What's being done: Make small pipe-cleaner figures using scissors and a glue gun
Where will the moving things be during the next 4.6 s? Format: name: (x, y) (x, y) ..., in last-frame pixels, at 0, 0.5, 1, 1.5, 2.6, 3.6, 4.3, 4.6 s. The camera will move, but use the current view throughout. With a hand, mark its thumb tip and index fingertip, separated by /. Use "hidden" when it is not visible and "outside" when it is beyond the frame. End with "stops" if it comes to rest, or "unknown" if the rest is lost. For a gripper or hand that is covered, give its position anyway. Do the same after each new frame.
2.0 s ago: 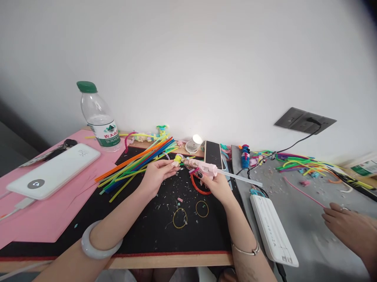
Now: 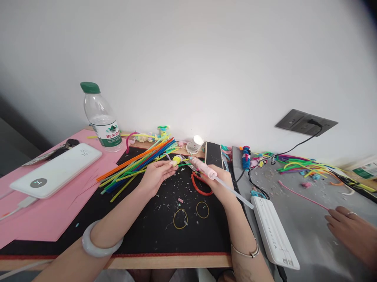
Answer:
pink hot glue gun: (204, 168) (235, 166) (234, 169) (237, 175) stops
small yellow pipe-cleaner figure: (176, 161) (177, 160) (180, 161) (187, 167) stops
left hand: (175, 162)/(174, 162) (179, 162)/(176, 162) (180, 163)/(179, 164) (185, 172)/(187, 174) (185, 171)/(187, 171) stops
right hand: (202, 174)/(203, 174) (236, 172)/(240, 166) (238, 174)/(240, 167) (193, 171)/(192, 176) (191, 171)/(194, 179) (190, 170)/(189, 166) (190, 172)/(189, 165) (190, 173)/(189, 165)

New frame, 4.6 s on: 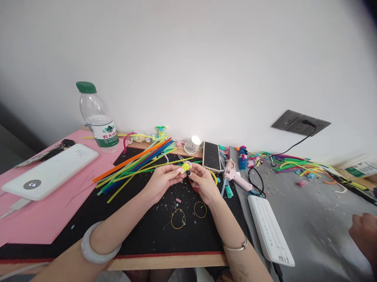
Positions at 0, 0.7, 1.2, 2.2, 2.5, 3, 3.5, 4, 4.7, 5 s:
left hand: (183, 170)/(183, 169) (183, 171)/(184, 171) (183, 172)/(184, 172) (186, 173)/(185, 173) (187, 174)/(185, 173) (187, 174)/(184, 173) (186, 173)/(185, 172) (187, 174)/(186, 173) stops

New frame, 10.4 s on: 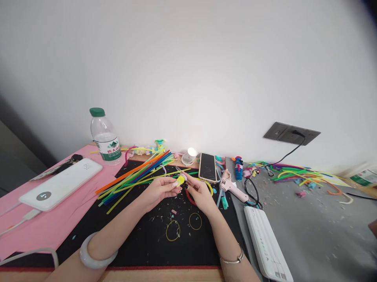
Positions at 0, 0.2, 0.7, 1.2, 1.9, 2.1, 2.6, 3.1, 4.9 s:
pink hot glue gun: (229, 186) (229, 186) (229, 186) (229, 186) (229, 186) (229, 186) (229, 186) (227, 180) (194, 178)
small yellow pipe-cleaner figure: (180, 180) (178, 177) (176, 175) (176, 175) (175, 175) (176, 175) (175, 175) (173, 171) (173, 171)
left hand: (179, 184)/(180, 184) (178, 180)/(178, 179) (177, 177)/(176, 177) (178, 177)/(177, 177) (177, 176)/(176, 177) (178, 177)/(176, 177) (178, 177)/(176, 177) (172, 176)/(174, 174) (171, 176)/(171, 174)
right hand: (187, 186)/(181, 172) (196, 180)/(192, 171) (199, 166)/(214, 158) (202, 168)/(211, 162) (193, 185)/(189, 188) (194, 186)/(191, 193) (225, 178)/(226, 168) (231, 185)/(235, 175) (190, 185)/(188, 182)

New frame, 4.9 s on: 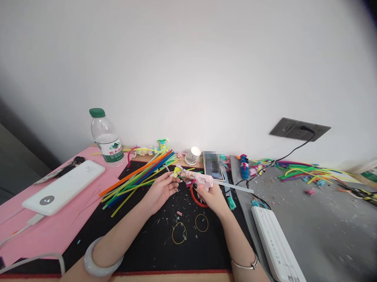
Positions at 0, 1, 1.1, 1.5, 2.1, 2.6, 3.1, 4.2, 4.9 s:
pink hot glue gun: (200, 179) (198, 179) (198, 179) (199, 179) (222, 169) (232, 178) (235, 180) stops
small yellow pipe-cleaner figure: (177, 172) (177, 171) (176, 171) (176, 170) (170, 168) (167, 166) (162, 161) (166, 162) (178, 173)
long yellow pipe cleaner: (150, 182) (150, 182) (150, 182) (150, 182) (150, 182) (150, 182) (166, 172) (184, 215) (175, 216)
left hand: (175, 177)/(175, 175) (175, 177)/(175, 174) (175, 176)/(175, 174) (174, 176)/(174, 174) (170, 173)/(170, 171) (167, 171)/(166, 170) (162, 166)/(162, 166) (165, 169)/(163, 166) (175, 176)/(176, 174)
right hand: (195, 186)/(193, 183) (195, 186)/(193, 188) (195, 186)/(193, 188) (195, 186)/(194, 189) (219, 175)/(220, 172) (240, 185)/(241, 174) (172, 174)/(168, 176) (176, 203)/(179, 205) (189, 174)/(188, 173)

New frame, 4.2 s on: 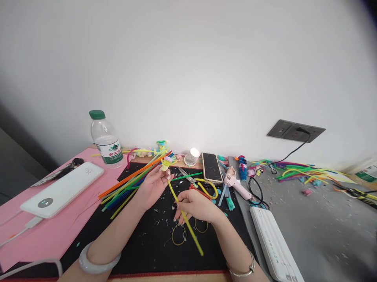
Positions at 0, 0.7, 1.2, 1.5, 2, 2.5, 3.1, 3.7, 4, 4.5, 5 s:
small yellow pipe-cleaner figure: (166, 164) (178, 174) (177, 173) (179, 175) (179, 175) (179, 176) (180, 178) (179, 177) (180, 177) (178, 176) (180, 178)
long yellow pipe cleaner: (184, 216) (175, 217) (190, 226) (190, 227) (190, 228) (192, 230) stops
left hand: (164, 170)/(163, 168) (175, 177)/(176, 175) (177, 175)/(175, 175) (177, 178)/(177, 176) (177, 177)/(177, 176) (178, 177)/(178, 177) (180, 179)/(179, 178) (180, 179)/(179, 179) (181, 179)/(180, 178) (180, 178)/(180, 178) (182, 181)/(182, 180)
right hand: (176, 204)/(178, 206) (189, 175)/(187, 175) (188, 178)/(187, 184) (187, 179)/(189, 187) (187, 180)/(189, 187) (188, 180)/(187, 188) (188, 180)/(188, 187) (189, 179)/(189, 185) (188, 180)/(189, 186) (189, 179)/(190, 185) (187, 181)/(189, 187)

